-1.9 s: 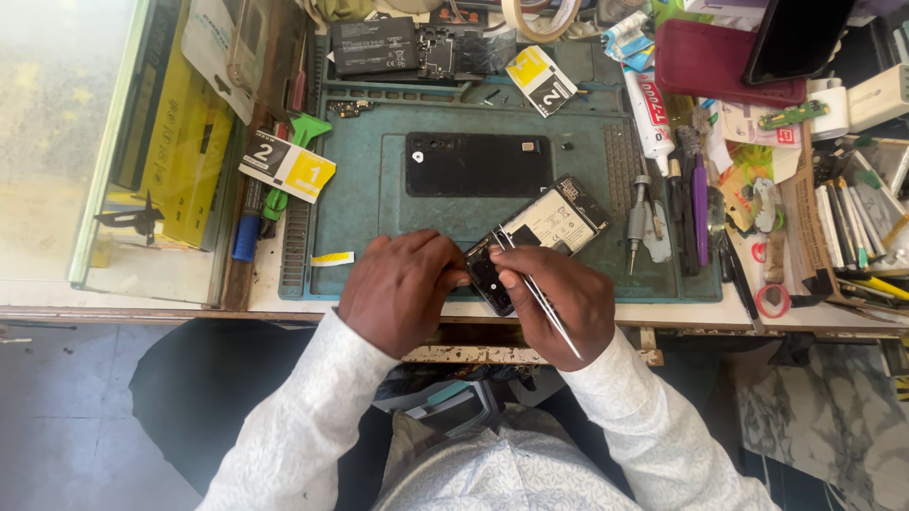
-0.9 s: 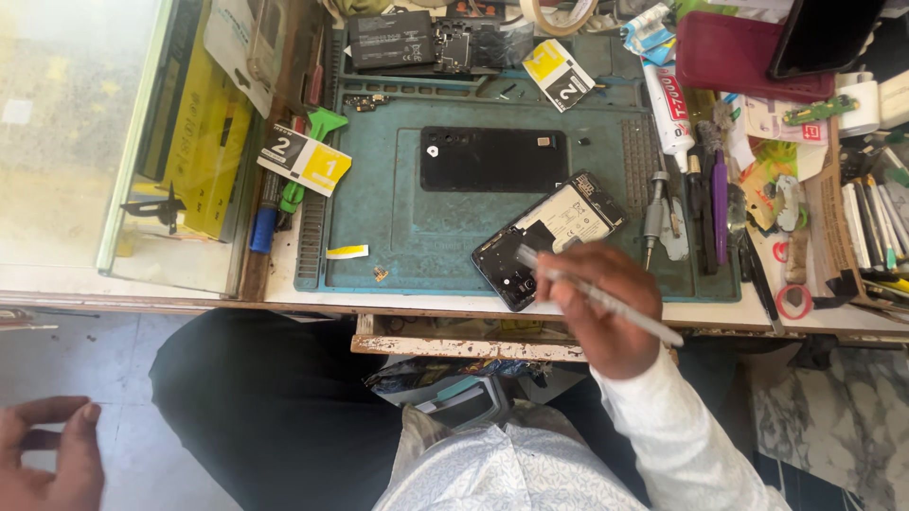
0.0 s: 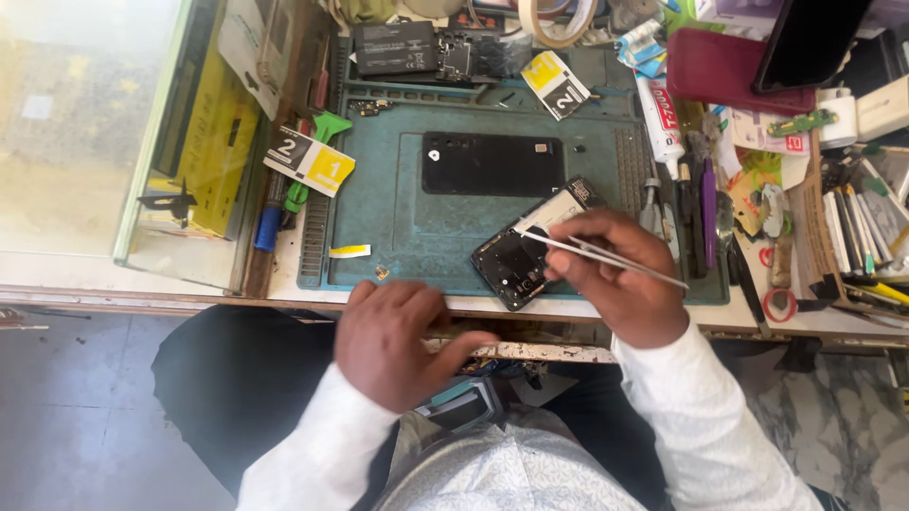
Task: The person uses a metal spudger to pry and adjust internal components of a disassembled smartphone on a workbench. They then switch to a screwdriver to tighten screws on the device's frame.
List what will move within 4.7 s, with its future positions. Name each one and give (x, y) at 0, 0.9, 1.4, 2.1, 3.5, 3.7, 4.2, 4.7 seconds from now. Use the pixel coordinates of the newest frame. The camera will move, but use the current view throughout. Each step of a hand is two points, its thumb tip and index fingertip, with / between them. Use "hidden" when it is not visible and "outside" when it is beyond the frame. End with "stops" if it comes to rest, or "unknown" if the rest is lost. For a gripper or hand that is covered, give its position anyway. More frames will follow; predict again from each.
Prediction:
metal tweezers: (604, 260) (525, 194) (526, 198) (536, 200) (540, 232) (537, 224) (554, 203) (567, 195)
left hand: (492, 343)/(436, 329) (530, 316)/(470, 246) (528, 315)/(468, 246) (490, 282)/(479, 276) (237, 349)/(228, 355) (371, 320)/(358, 323) (489, 270)/(473, 268) (398, 203)/(391, 212)
right hand: (561, 263)/(557, 241) (498, 233)/(505, 223) (502, 245)/(507, 236) (511, 236)/(516, 228) (513, 262)/(518, 247) (515, 249)/(516, 240) (528, 225)/(539, 214) (537, 218)/(546, 203)

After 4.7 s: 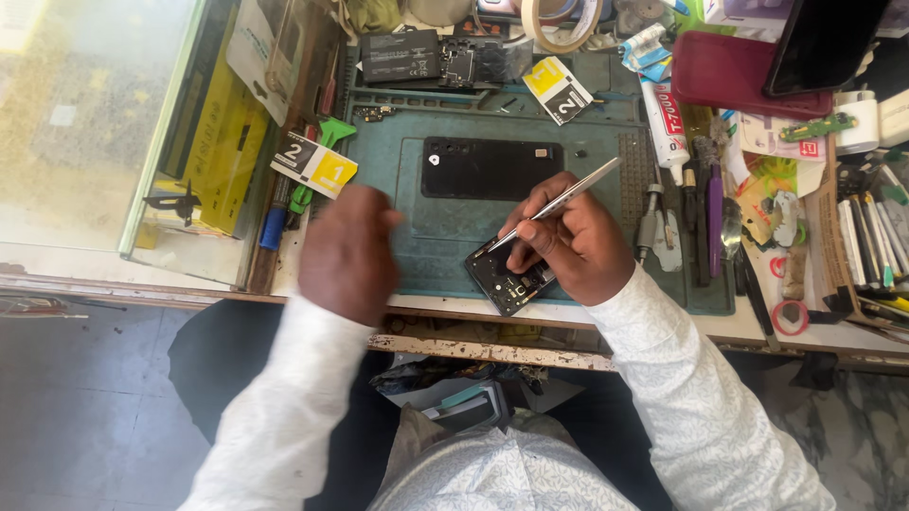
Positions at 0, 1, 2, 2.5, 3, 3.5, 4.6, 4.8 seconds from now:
metal tweezers: (555, 203) (604, 243) (544, 287) (548, 283) (547, 286) (537, 291) (553, 345) (557, 318)
opened smartphone body: (543, 250) (543, 250) (543, 250) (543, 250) (543, 250) (543, 250) (508, 306) (504, 297)
left hand: (388, 210)/(381, 219) (519, 334)/(460, 244) (516, 316)/(468, 252) (520, 316)/(467, 256) (516, 317)/(468, 255) (515, 318)/(467, 257) (491, 392)/(450, 352) (489, 365)/(481, 363)
right hand: (525, 226)/(535, 211) (556, 245)/(564, 230) (521, 257)/(530, 257) (515, 261)/(529, 260) (516, 260)/(530, 261) (512, 265)/(524, 265) (513, 341)/(525, 325) (514, 323)/(521, 304)

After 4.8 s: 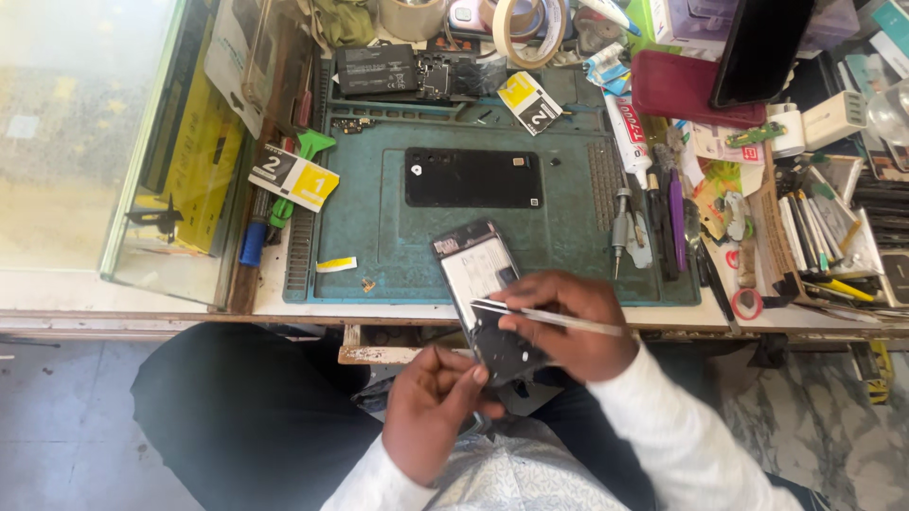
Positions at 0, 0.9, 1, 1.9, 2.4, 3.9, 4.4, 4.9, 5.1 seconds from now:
metal tweezers: (551, 318) (597, 331) (595, 373) (575, 324) (558, 328) (575, 328) (564, 334) stops
opened smartphone body: (491, 302) (496, 252) stops
left hand: (483, 370)/(475, 370) (525, 369)/(516, 341) (519, 362)/(518, 373) (460, 279)/(430, 204) (462, 273)/(426, 211) (421, 245)/(422, 224) (420, 249)/(427, 219) (432, 255)/(428, 211) (435, 255)/(425, 213)
right hand: (509, 325)/(516, 307) (554, 345)/(564, 322) (555, 385)/(567, 364) (534, 318)/(548, 309) (521, 319)/(541, 311) (533, 315)/(551, 312) (522, 320)/(547, 321) stops

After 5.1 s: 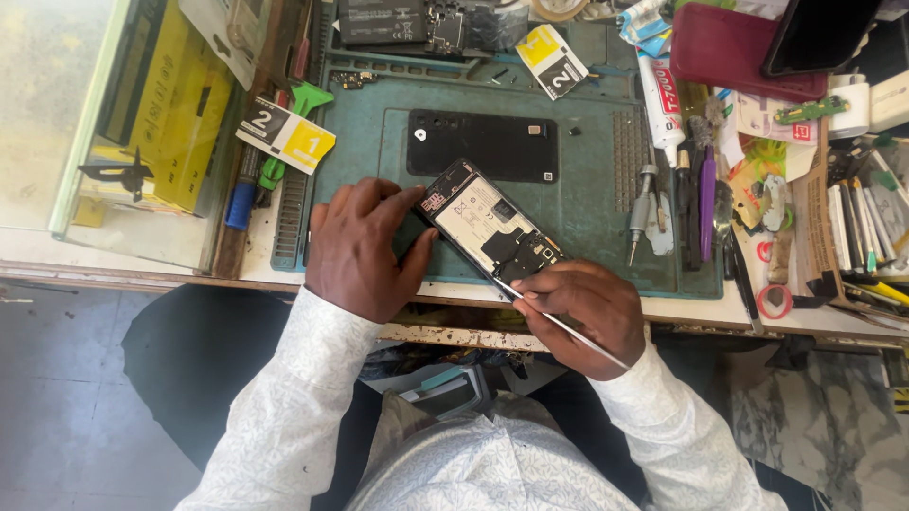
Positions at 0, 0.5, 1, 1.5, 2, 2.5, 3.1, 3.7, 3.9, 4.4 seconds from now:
metal tweezers: (561, 324) (551, 323) (560, 321) (564, 318) (554, 312) (545, 311) (536, 321) (548, 306) stops
left hand: (427, 235)/(417, 189) (427, 236)/(417, 191) (476, 277)/(478, 273) (375, 227)/(369, 229) (160, 347)/(151, 338) (235, 343)/(223, 332) (436, 241)/(431, 181) (446, 256)/(446, 203) (467, 267)/(466, 254) (454, 242)/(459, 235)
right hand: (521, 307)/(543, 309) (514, 305)/(530, 304) (519, 307)/(531, 299) (520, 305)/(539, 296) (504, 291)/(522, 290) (505, 295)/(526, 296) (497, 293)/(512, 299) (499, 286)/(517, 286) (504, 285)/(522, 283) (508, 282)/(527, 281)

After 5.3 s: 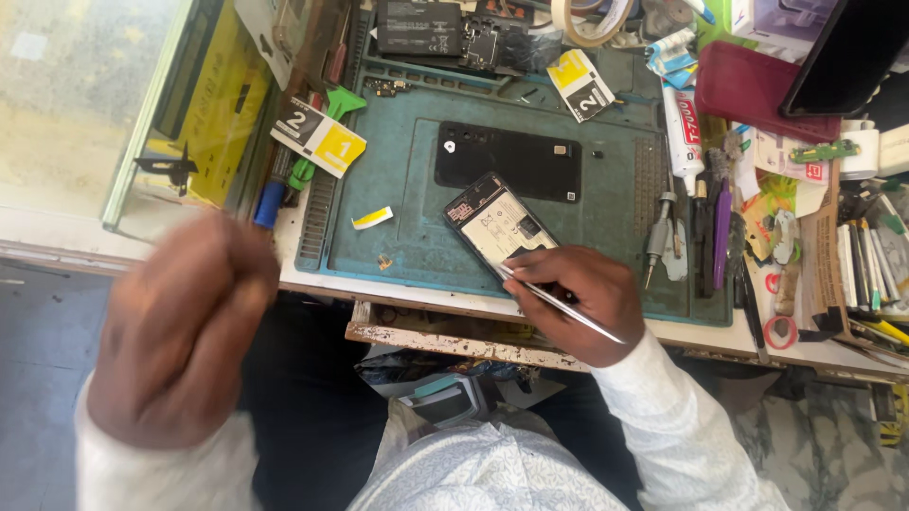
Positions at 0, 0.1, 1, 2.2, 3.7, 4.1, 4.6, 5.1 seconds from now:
metal tweezers: (562, 304) (559, 303) (542, 309) (554, 293) (562, 290) (558, 293) (545, 296) (544, 283)
left hand: (243, 283)/(244, 289) (190, 328)/(189, 334) (456, 255)/(450, 195) (478, 253)/(470, 246) (319, 107)/(301, 125) (116, 291)/(146, 335) (119, 375)/(118, 364) (201, 344)/(187, 336)
right hand: (514, 287)/(530, 277) (510, 284)/(528, 278) (497, 282)/(511, 280) (510, 279)/(527, 274) (507, 280)/(527, 269) (505, 285)/(526, 271) (505, 297)/(512, 248) (516, 300)/(515, 256)

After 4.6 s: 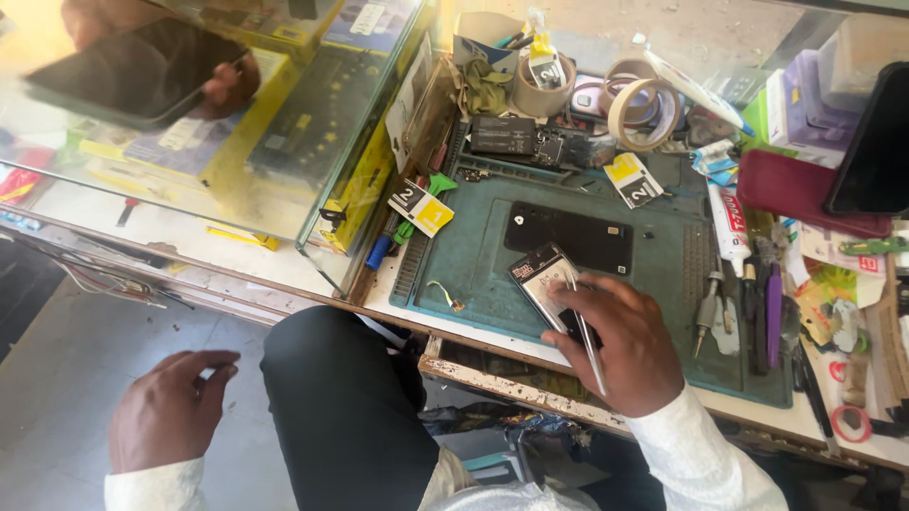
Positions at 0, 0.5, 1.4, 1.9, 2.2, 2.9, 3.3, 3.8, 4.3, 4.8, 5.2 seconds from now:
metal tweezers: (587, 336) (587, 327) (637, 334) (624, 333) (610, 340) (596, 346) (598, 342) (595, 345) (595, 343) (619, 340) (615, 336)
left hand: (231, 368)/(231, 360) (301, 346)/(292, 339) (533, 320)/(505, 302) (510, 308)/(516, 281) (507, 305)/(515, 281) (509, 302)/(515, 283) (508, 305)/(514, 284) (510, 304)/(514, 284) (518, 307)/(525, 298) (522, 300)/(530, 290) (508, 293)/(519, 284)
right hand: (551, 336)/(560, 292) (561, 342)/(561, 301) (593, 322)/(582, 292) (585, 333)/(588, 315) (570, 336)/(572, 318) (557, 336)/(559, 326) (558, 337)/(564, 318) (554, 335)/(560, 325) (561, 334)/(566, 320) (580, 328)/(592, 321) (572, 329)/(580, 317)

